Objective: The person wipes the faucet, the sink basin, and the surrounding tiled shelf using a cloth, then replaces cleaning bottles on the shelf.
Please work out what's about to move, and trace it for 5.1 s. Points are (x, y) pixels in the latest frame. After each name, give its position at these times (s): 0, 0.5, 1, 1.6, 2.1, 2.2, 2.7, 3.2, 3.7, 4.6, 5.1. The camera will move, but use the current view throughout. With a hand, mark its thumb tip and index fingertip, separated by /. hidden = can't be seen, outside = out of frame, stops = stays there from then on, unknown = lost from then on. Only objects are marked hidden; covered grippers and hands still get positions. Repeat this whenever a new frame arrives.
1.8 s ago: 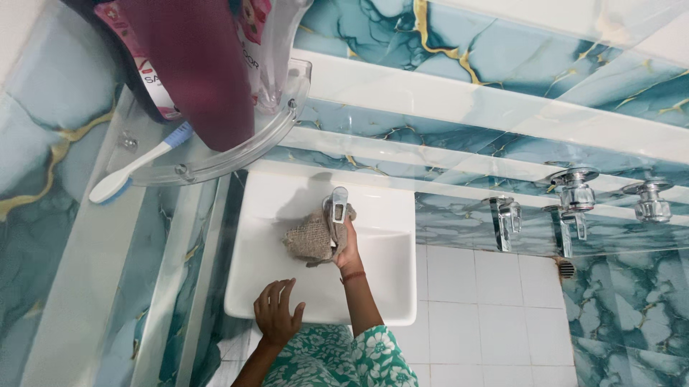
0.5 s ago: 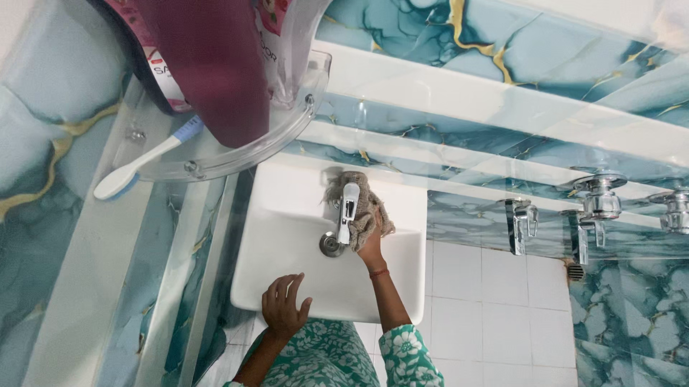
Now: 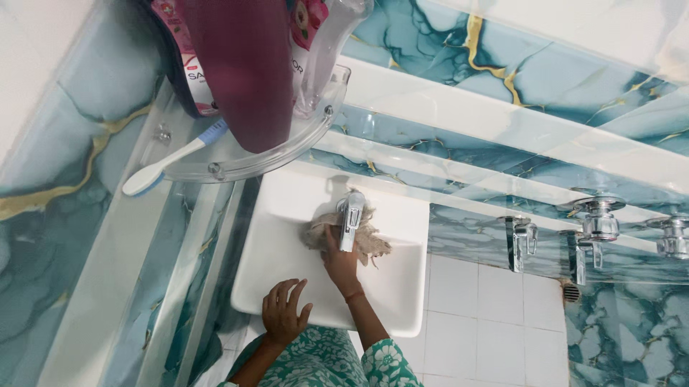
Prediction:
grey-brown woven cloth: (356, 239) (301, 203) (284, 192) (270, 274) (384, 284) (361, 278) (314, 251) (355, 270) (353, 297) (304, 278) (374, 290)
left hand: (311, 299)/(303, 279) (310, 299)/(299, 277) (296, 296)/(285, 275) (262, 326)/(247, 303) (283, 301)/(270, 278) (286, 299)/(274, 277) (302, 304)/(294, 282) (309, 293)/(297, 274) (311, 299)/(298, 270) (284, 303)/(275, 276) (336, 300)/(325, 278)
right hand: (327, 244)/(327, 223) (271, 220)/(268, 196) (250, 209)/(251, 196) (254, 315)/(241, 291) (368, 315)/(367, 298) (344, 308)/(342, 290) (314, 274)/(317, 251) (340, 298)/(336, 282) (354, 331)/(347, 313) (271, 299)/(275, 291) (378, 320)/(377, 303)

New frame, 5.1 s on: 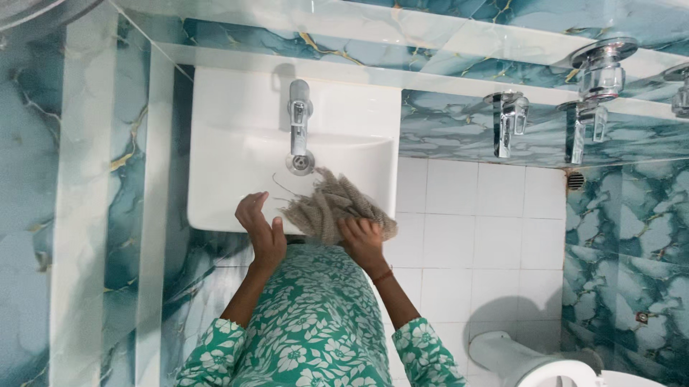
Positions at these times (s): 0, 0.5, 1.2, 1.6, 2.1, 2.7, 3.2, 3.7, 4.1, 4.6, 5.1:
grey-brown woven cloth: (336, 206) (372, 178) (376, 194) (384, 141) (324, 120) (371, 134) (376, 185) (378, 186) (377, 170) (336, 185) (248, 177)
left hand: (278, 217)/(266, 196) (317, 209)/(313, 196) (319, 219)/(316, 207) (317, 219)/(313, 204) (317, 222)/(312, 207) (321, 224)/(316, 208) (322, 225)/(315, 208) (327, 226)/(320, 209) (324, 224)/(317, 208) (322, 230)/(309, 210) (319, 248)/(299, 214)
right hand: (344, 237)/(339, 219) (376, 196)/(401, 168) (376, 216)/(389, 197) (379, 156)/(396, 119) (318, 157)/(321, 123) (383, 135)/(404, 128) (375, 205)/(386, 182) (379, 209)/(383, 191) (378, 177)/(393, 162) (323, 217)/(331, 192) (253, 206)/(262, 177)

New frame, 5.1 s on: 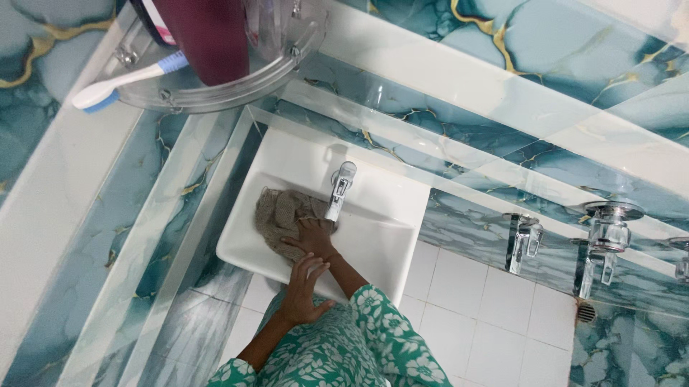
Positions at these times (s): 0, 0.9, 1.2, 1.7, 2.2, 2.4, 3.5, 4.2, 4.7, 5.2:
grey-brown woven cloth: (285, 217) (305, 253) (354, 276) (471, 339) (490, 291) (476, 280) (327, 240) (332, 248) (324, 244) (326, 237)
left hand: (336, 301)/(327, 264) (289, 255)/(282, 235) (304, 252)/(299, 230) (419, 277)/(427, 254) (423, 282)/(421, 260) (393, 268)/(386, 250) (361, 203)/(357, 191) (338, 202)/(344, 189) (308, 228)/(306, 223) (315, 225)/(314, 224)
right hand: (282, 244)/(297, 220) (296, 269)/(302, 263) (388, 287)/(368, 275) (495, 341)/(491, 315) (534, 296)/(503, 272) (503, 282)/(468, 259) (333, 216)/(323, 213) (338, 220)/(328, 220) (328, 240)/(329, 221) (332, 245)/(337, 229)

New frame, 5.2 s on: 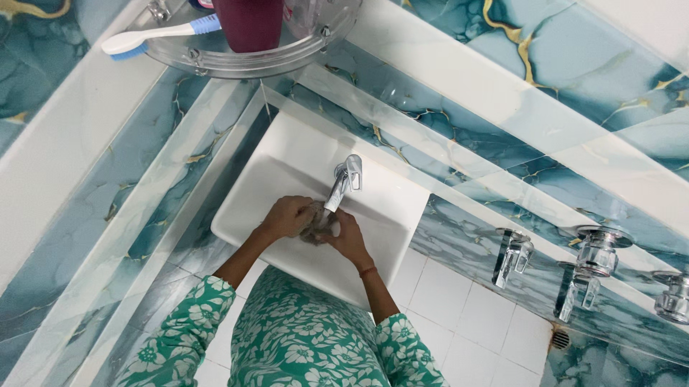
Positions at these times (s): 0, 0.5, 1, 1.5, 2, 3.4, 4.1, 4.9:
grey-brown woven cloth: (320, 224) (332, 223) (330, 216) (324, 224) (305, 210) (318, 217) (332, 220) (320, 225)
left hand: (311, 210)/(310, 209) (291, 211)/(299, 206) (289, 205)/(305, 193) (305, 220)/(305, 204) (316, 225)/(320, 223) (281, 184)/(291, 188) (274, 170)/(278, 164) (276, 220)/(280, 206)
right hand: (324, 232)/(331, 217) (357, 226)/(356, 216) (378, 230)/(368, 212) (353, 223)/(353, 220) (339, 229)/(340, 213) (344, 222)/(352, 213) (396, 243)/(389, 234) (351, 256)/(354, 242)

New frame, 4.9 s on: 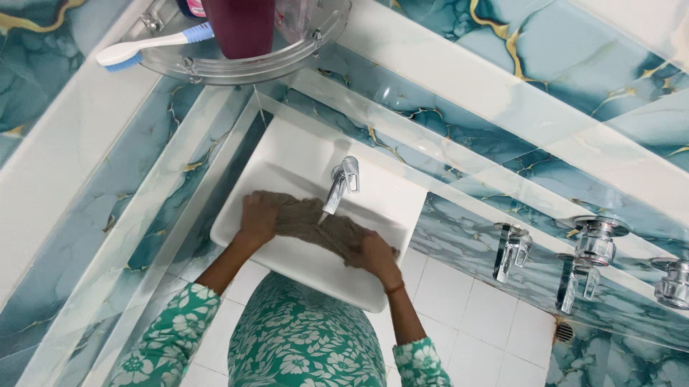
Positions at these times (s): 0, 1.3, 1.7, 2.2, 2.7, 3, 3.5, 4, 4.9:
grey-brown woven cloth: (319, 227) (313, 224) (309, 213) (316, 220) (325, 225) (320, 223) (334, 226) (334, 225) (310, 222)
left hand: (274, 223)/(277, 209) (306, 228)/(311, 215) (276, 211)/(285, 198) (325, 248)/(333, 225) (324, 247)/(330, 217) (303, 236)/(301, 219) (295, 229)/(295, 218) (293, 237)/(294, 221) (326, 239)/(316, 198)
right hand: (351, 257)/(353, 242) (329, 245)/(326, 228) (359, 235)/(366, 237) (319, 252)/(324, 212) (326, 240)/(323, 206) (342, 231)/(336, 209) (374, 230)/(372, 213) (378, 227)/(379, 211) (318, 238)/(306, 217)

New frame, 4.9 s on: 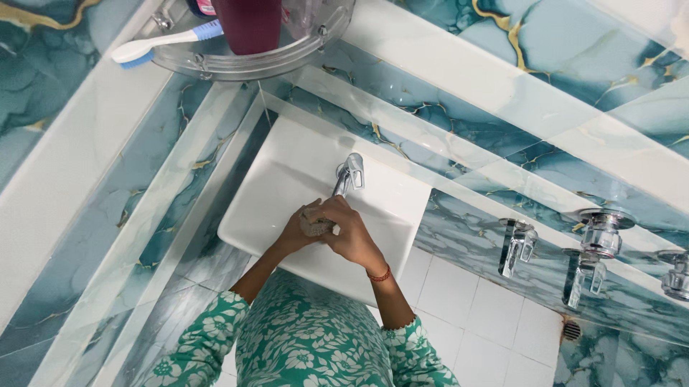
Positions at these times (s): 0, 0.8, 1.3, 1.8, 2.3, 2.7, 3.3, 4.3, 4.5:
grey-brown woven cloth: (315, 224) (331, 229) (318, 235) (317, 231) (329, 239) (324, 257) (320, 238) (323, 267) (323, 259)
left hand: (331, 241)/(321, 200) (331, 242)/(331, 223) (330, 228)/(330, 219) (321, 224)/(328, 226) (334, 232)/(337, 241) (341, 246)/(343, 248) (330, 235)/(329, 238) (343, 264)/(339, 259) (339, 255)/(331, 249)
right hand: (324, 238)/(312, 218) (328, 238)/(333, 215) (326, 216)/(325, 208) (364, 192)/(366, 180) (347, 232)/(329, 208) (335, 225)/(333, 216) (357, 196)/(374, 179) (346, 245)/(340, 233) (341, 242)/(340, 234)

